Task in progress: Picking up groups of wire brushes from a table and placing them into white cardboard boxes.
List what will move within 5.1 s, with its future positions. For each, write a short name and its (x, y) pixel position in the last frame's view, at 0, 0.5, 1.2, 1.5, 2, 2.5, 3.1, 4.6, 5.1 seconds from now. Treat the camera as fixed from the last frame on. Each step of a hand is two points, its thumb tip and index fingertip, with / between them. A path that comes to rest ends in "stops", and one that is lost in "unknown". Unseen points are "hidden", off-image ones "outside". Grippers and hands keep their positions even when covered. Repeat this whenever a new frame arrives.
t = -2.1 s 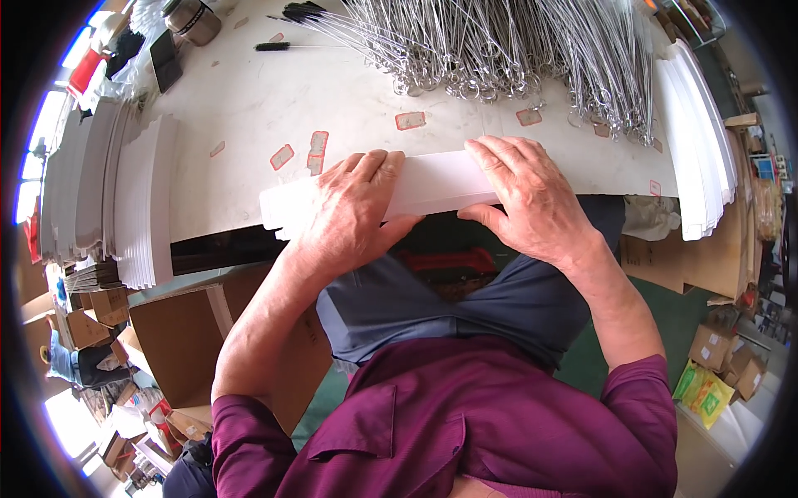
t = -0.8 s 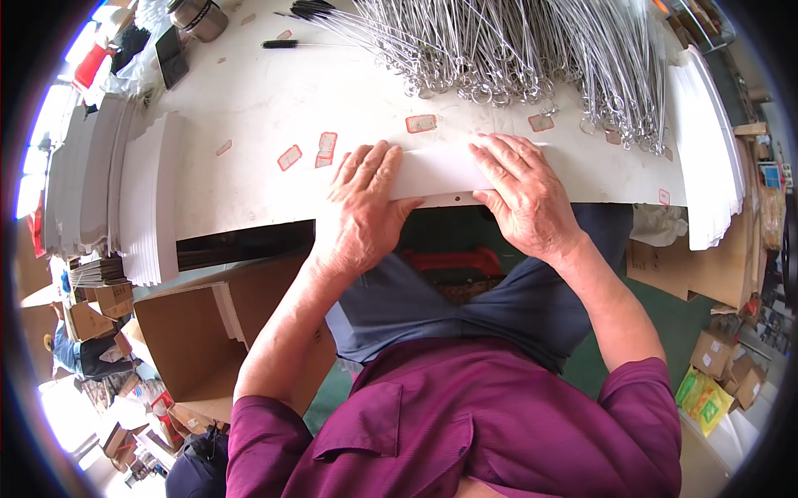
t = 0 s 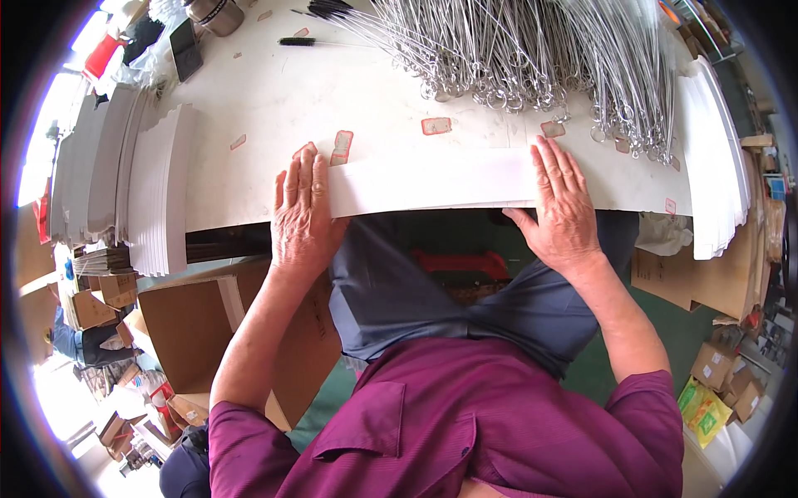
long white cardboard box: (426, 181) (426, 256) (421, 261) (432, 263) (436, 267) (440, 271) (442, 269) (448, 273) (450, 271)
left hand: (344, 206)/(322, 154) (428, 281)/(428, 230) (443, 276)/(425, 228) (457, 273)/(440, 218) (461, 273)/(446, 222) (459, 275)/(450, 236) (464, 274)/(440, 223) (460, 278)/(440, 255) (462, 277)/(441, 251)
right hand: (510, 206)/(533, 143) (514, 232)/(496, 206) (477, 251)/(488, 218) (471, 258)/(473, 245) (463, 265)/(467, 262) (465, 263)/(468, 231) (465, 255)/(464, 239) (458, 250)/(466, 244) (465, 241)/(469, 241)

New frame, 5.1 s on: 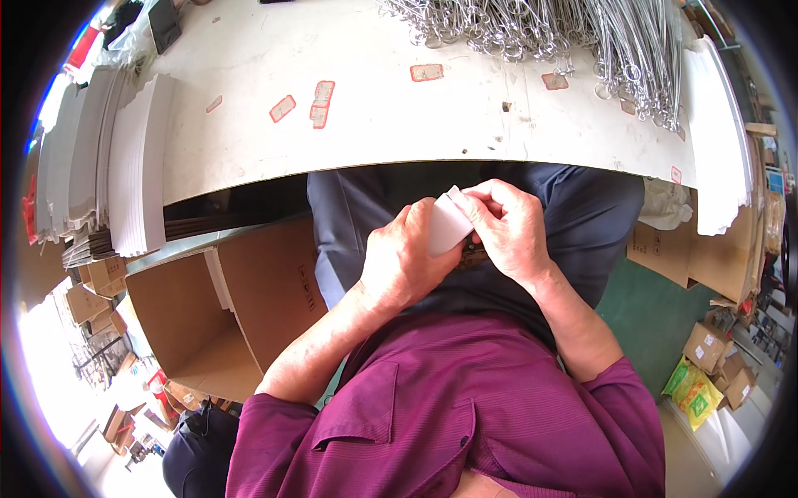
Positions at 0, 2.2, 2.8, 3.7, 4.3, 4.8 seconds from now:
long white cardboard box: (443, 233) (414, 244) (174, 135) (171, 126) (158, 151) (158, 151)
left hand: (455, 239)/(432, 211) (434, 259)/(416, 222) (181, 157)/(172, 155) (177, 128)/(152, 103) (323, 102)/(311, 96) (170, 199)/(139, 201)
right hand: (459, 199)/(463, 199) (464, 207)/(459, 176) (492, 122)/(489, 117) (494, 133)/(492, 128) (675, 175)/(676, 166) (607, 128)/(605, 120)

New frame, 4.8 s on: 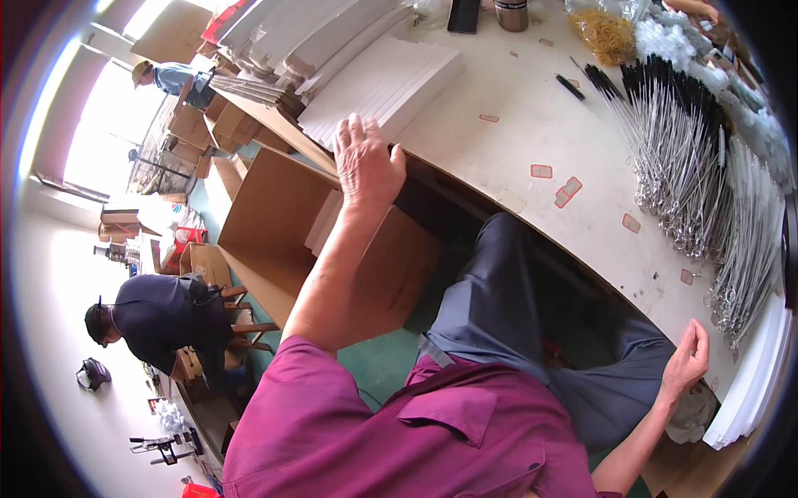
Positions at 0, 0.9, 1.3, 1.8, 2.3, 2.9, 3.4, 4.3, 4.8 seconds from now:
long white cardboard box: (418, 100) (424, 118) (470, 127) (525, 132) (530, 144) stops
left hand: (396, 143)/(372, 118) (399, 159)/(396, 141) (452, 169)/(447, 158) (506, 173)/(498, 149) (616, 190)/(618, 171) (646, 195)/(644, 195) (639, 189)/(639, 184) (660, 101)/(656, 100) (608, 0)/(599, 2)
right hand: (692, 327)/(694, 321) (686, 318)/(686, 314) (686, 319)/(686, 315) (674, 314)/(675, 312) (663, 301)/(666, 303) (668, 306)/(670, 304) (671, 294)/(674, 289) (669, 288)/(673, 282) (671, 287)/(674, 281)

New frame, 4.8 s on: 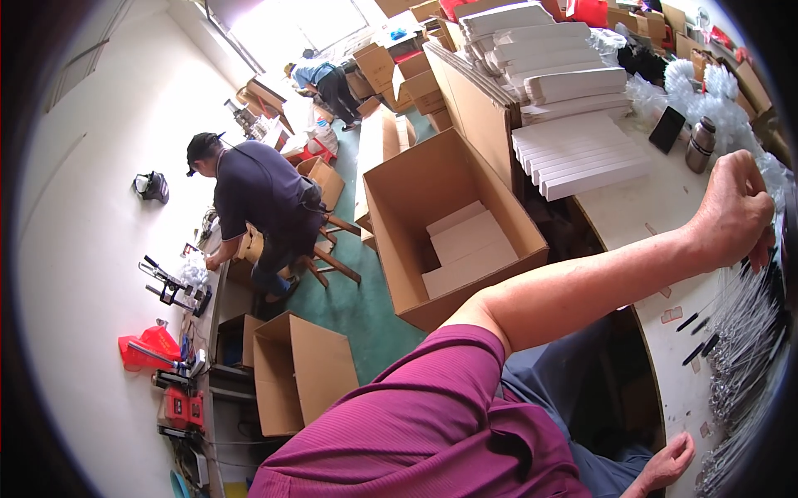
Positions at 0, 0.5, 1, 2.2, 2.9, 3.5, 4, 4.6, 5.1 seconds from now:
bunch of black-bristled wire brushes: (723, 299) (702, 374) (672, 407) (674, 391) (669, 434) (712, 407) (700, 490) (699, 492) hidden
left hand: (761, 201)/(757, 199) (762, 274)/(757, 278) (741, 326)/(737, 325) (668, 340)/(671, 341) (648, 382)/(646, 384) (658, 393)/(647, 403) (675, 450)/(670, 450) (702, 452)/(696, 448) (713, 453)/(712, 446)
right hand: (685, 437)/(690, 435) (710, 448)/(710, 438) (715, 390)/(699, 361) (672, 405)/(660, 410) (658, 408)/(657, 412) (696, 423)/(689, 412) (703, 484)/(699, 466) (699, 488)/(691, 476) unknown

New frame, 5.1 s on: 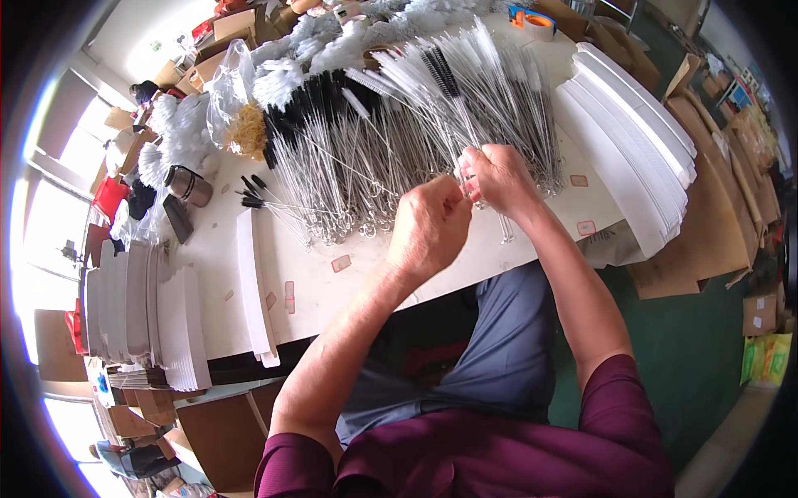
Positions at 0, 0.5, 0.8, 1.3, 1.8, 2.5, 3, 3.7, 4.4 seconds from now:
long white cardboard box: (252, 289) (252, 289) (252, 289) (252, 289) (252, 289) (252, 289) (266, 274) (231, 309) (199, 348)
bunch of black-bristled wire brushes: (473, 137) (485, 114) (484, 99) (299, 290) (329, 303) (341, 311) (363, 299) (347, 297) (329, 356)
bunch of white-bristled wire brushes: (426, 134) (392, 166) (300, 289) (309, 336) (326, 332) (355, 321) (377, 306) (363, 304) (345, 364)
left hand: (464, 204)/(453, 209) (356, 206)/(360, 212) (182, 230)/(208, 237) (217, 286)/(230, 293) (247, 288)/(253, 295) (294, 328)/(287, 318) (285, 298)/(270, 305) (258, 323)/(258, 314) (211, 342)/(217, 331)
right hand: (467, 146)/(465, 169) (466, 116)/(461, 135) (470, 123)/(465, 133) (320, 312)/(326, 337) (345, 327)/(350, 345) (361, 324)/(362, 340) (380, 311)/(387, 325) (363, 305)/(374, 322) (364, 368)/(379, 382)

